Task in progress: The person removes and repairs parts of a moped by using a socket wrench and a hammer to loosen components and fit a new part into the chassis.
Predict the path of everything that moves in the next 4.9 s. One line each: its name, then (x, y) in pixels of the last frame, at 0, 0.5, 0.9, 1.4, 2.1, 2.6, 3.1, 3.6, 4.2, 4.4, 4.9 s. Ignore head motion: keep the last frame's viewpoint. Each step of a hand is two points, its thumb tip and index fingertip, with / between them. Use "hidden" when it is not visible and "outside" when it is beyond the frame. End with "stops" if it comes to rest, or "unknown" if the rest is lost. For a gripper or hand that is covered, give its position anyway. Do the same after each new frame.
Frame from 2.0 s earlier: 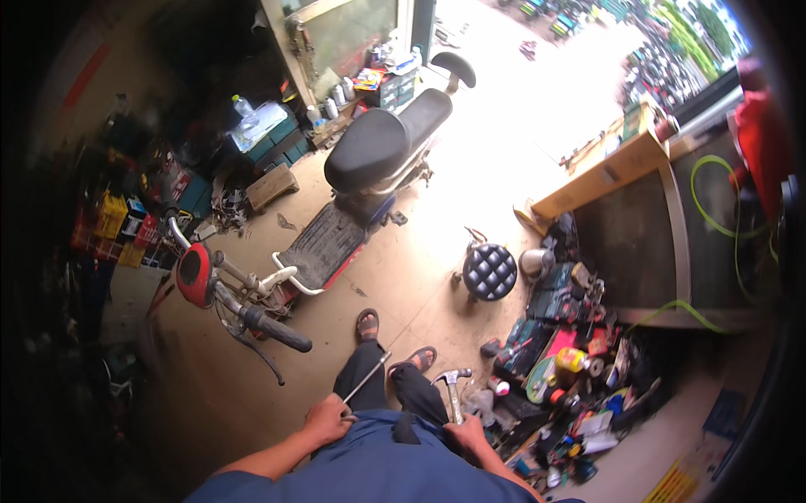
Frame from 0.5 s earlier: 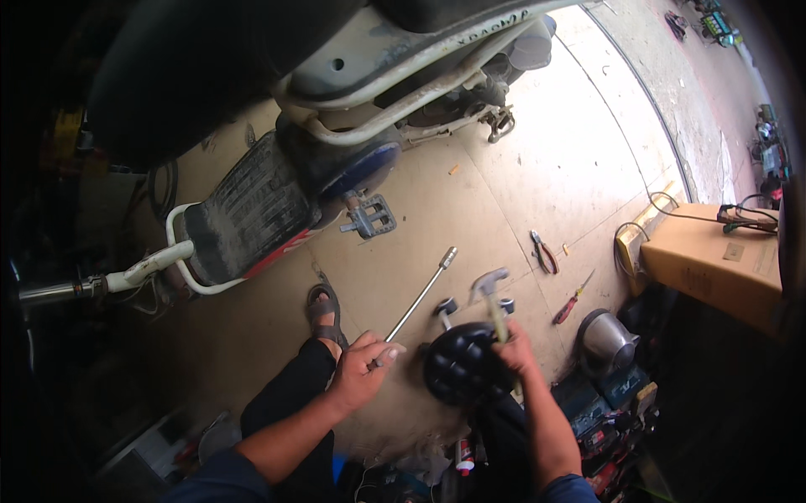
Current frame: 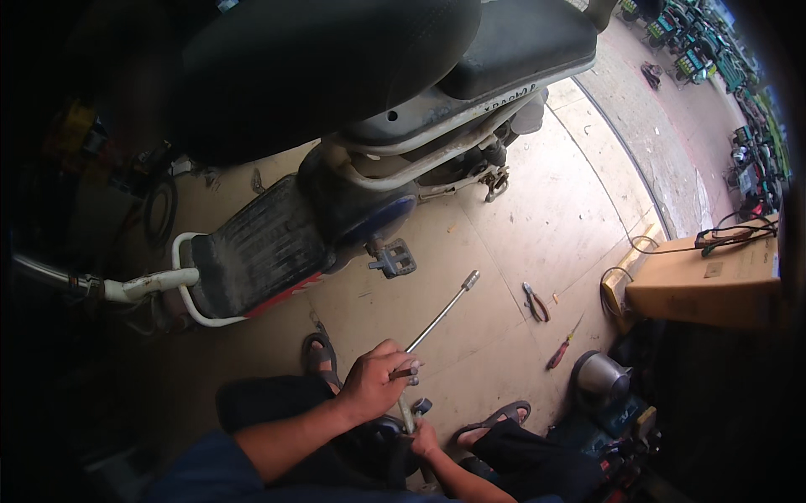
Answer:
T-handle socket wrench: (436, 322) (426, 334) (400, 319) (452, 299) (429, 305) (384, 314) (394, 302) (430, 336) (433, 357) stops
claw hammer: (407, 416) (459, 333) (466, 328) stops
black quilted rolling stool: (384, 438) (370, 429) (370, 429) (382, 433) (385, 427) (381, 460) stops
left hand: (411, 372)/(417, 363) (406, 374)/(414, 374) (386, 378)/(389, 359) (370, 419)/(362, 408) (401, 388)/(389, 387) (368, 297)/(381, 294) (388, 295)/(396, 287) (391, 234)/(394, 226) (395, 227)/(399, 215) (389, 218)/(400, 208) (392, 226)/(401, 216)
right hand: (403, 433)/(409, 427) (447, 354)/(455, 352) (407, 325)/(380, 324) (431, 315)/(433, 306) (447, 312)/(426, 311) (401, 362)/(395, 348) (410, 353)/(408, 352) (439, 357)/(438, 356) (443, 372)/(449, 372) stops

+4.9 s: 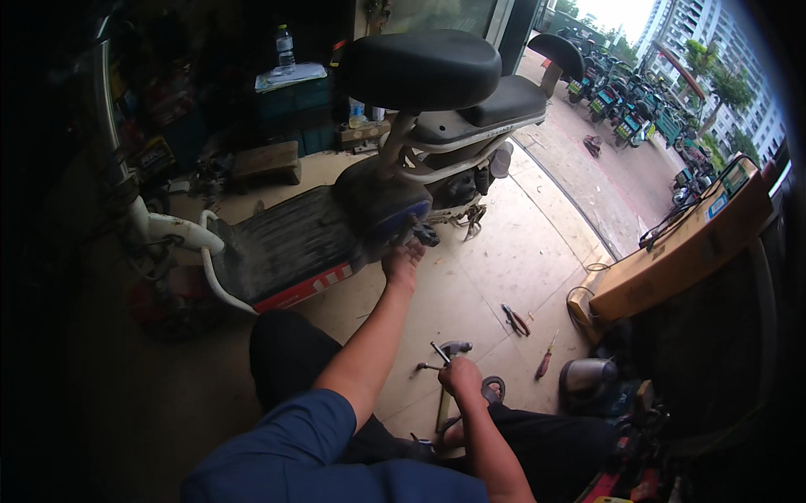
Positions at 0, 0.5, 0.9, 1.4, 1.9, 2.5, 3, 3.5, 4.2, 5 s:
T-handle socket wrench: (436, 367) (437, 367) (439, 366) (438, 369) (437, 367) (459, 346) (486, 337) (484, 348) stops
moped pedal with crank arm: (426, 234) (428, 232) (421, 228) (407, 246) (410, 250) (395, 274) hidden hidden hidden hidden
left hand: (403, 241)/(409, 236) (403, 246)/(406, 240) (396, 240)/(405, 236) (398, 241)/(403, 240) (401, 237)/(406, 237) (399, 270)/(399, 262) (458, 249)/(465, 241) (446, 279)/(448, 278) (490, 297)/(490, 298) (484, 294)/(483, 295)
right hand: (447, 371)/(452, 373) (448, 372)/(450, 376) (448, 373)/(450, 375) (449, 373)/(452, 377) (440, 381)/(442, 372) (469, 356)/(463, 354) (477, 358)/(476, 365) (659, 408)/(663, 396) unknown

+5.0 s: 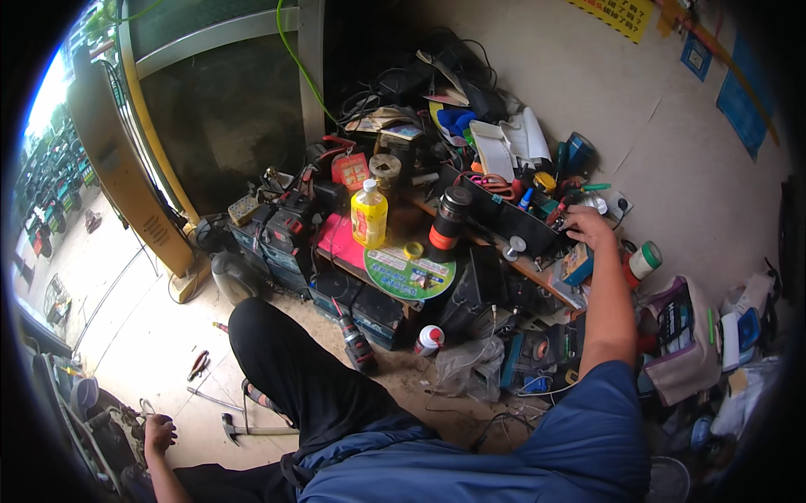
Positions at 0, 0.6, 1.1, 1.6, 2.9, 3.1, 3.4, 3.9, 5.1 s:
thin metal pick: hidden hidden hidden (558, 221) (109, 365) (113, 439) (155, 494) (180, 500) (184, 481)
left hand: (170, 424)/(172, 422) (174, 424)/(176, 422) (175, 423)/(178, 422) (172, 429)/(176, 427) (110, 401)/(107, 384) (123, 464)/(125, 459) outside (170, 501)/(174, 497) outside
right hand: (568, 220)/(565, 214) (566, 218)/(566, 215) (569, 224)/(571, 222) (562, 224)/(564, 225) (102, 324)/(105, 328) (101, 413)/(106, 416) (156, 485)/(142, 484) (185, 495)/(180, 496) (185, 478)/(184, 478)

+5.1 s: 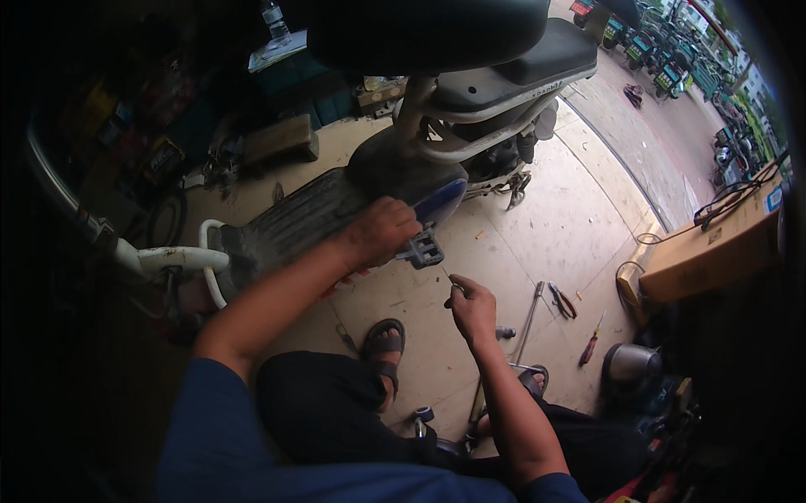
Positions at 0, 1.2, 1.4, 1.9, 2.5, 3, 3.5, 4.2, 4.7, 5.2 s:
moped pedal with crank arm: (423, 250) (392, 276) stops
thin metal pick: (450, 278) (429, 238) (442, 228) hidden hidden hidden (474, 307) (442, 237) stops
left hand: (407, 239)/(415, 231) (386, 259)/(396, 244) (387, 258)/(397, 242) (387, 259)/(397, 243) (385, 258)/(397, 243) (385, 260)/(397, 246) (388, 257)/(399, 243) (384, 259)/(394, 245) (382, 261)/(390, 246) (384, 266)/(387, 252)
right hand: (458, 288)/(453, 277) (446, 243)/(450, 244) (444, 216)/(439, 213) (444, 223)/(447, 222) (451, 222)/(451, 221) (428, 215)/(413, 208) (489, 290)/(487, 292) (464, 238)/(454, 236) (461, 234)/(453, 234) (461, 243)/(460, 236)

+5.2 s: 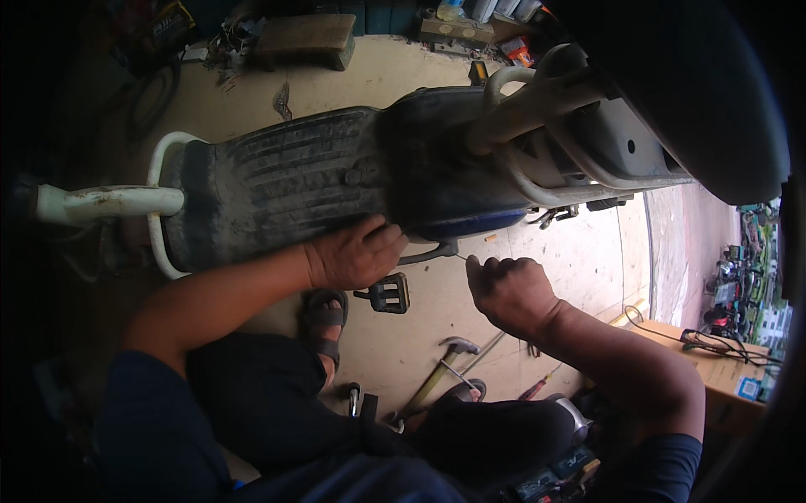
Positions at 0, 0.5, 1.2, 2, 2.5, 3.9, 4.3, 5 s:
T-handle socket wrench: (481, 353) (481, 353) (481, 353) (481, 353) (481, 353) (481, 353) (481, 353) (500, 338)
thin metal pick: (462, 258) (467, 252) (466, 256) (464, 259) (463, 259) (429, 349) (439, 335) (513, 369)
left hand: (382, 263)/(392, 247) (383, 259)/(390, 245) (384, 256)/(394, 244) (384, 254)/(391, 244) (384, 257)/(390, 246) (387, 254)/(395, 247) (378, 249)/(390, 240) (372, 248)/(385, 240)
right hand: (486, 285)/(489, 275) (483, 250)/(491, 261) (446, 233)/(438, 231) (480, 280)/(478, 277) (480, 275)/(478, 279) (421, 352)/(423, 349) (437, 341)/(440, 339) (483, 354)/(486, 351)

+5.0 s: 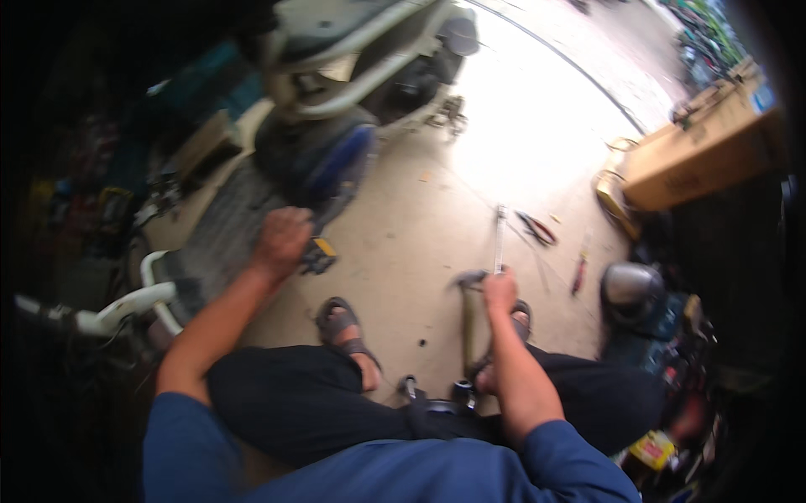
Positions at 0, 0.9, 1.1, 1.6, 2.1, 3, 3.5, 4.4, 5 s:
T-handle socket wrench: (499, 249) (404, 265) (400, 256) (400, 256) (402, 258) (398, 255) (395, 241) (407, 258) (408, 252)
claw hammer: (470, 318) (470, 318) (470, 318) (470, 318) (470, 318) (470, 318) (470, 318) (470, 318) (469, 300)
left hand: (306, 236)/(308, 223) (311, 232)/(313, 221) (310, 232)/(313, 221) (313, 233)/(317, 219) (301, 254)/(307, 229) (397, 316)/(380, 294) (414, 249)/(402, 253) (408, 308)/(404, 306) (463, 337)/(472, 322)
right hand: (499, 275)/(502, 271) (441, 298)/(429, 282) (438, 294)/(426, 282) (439, 289)/(435, 291) (427, 284)/(426, 282) (426, 284)/(423, 281) (427, 289)/(422, 280) (429, 277)/(426, 284) (443, 282)/(444, 289)

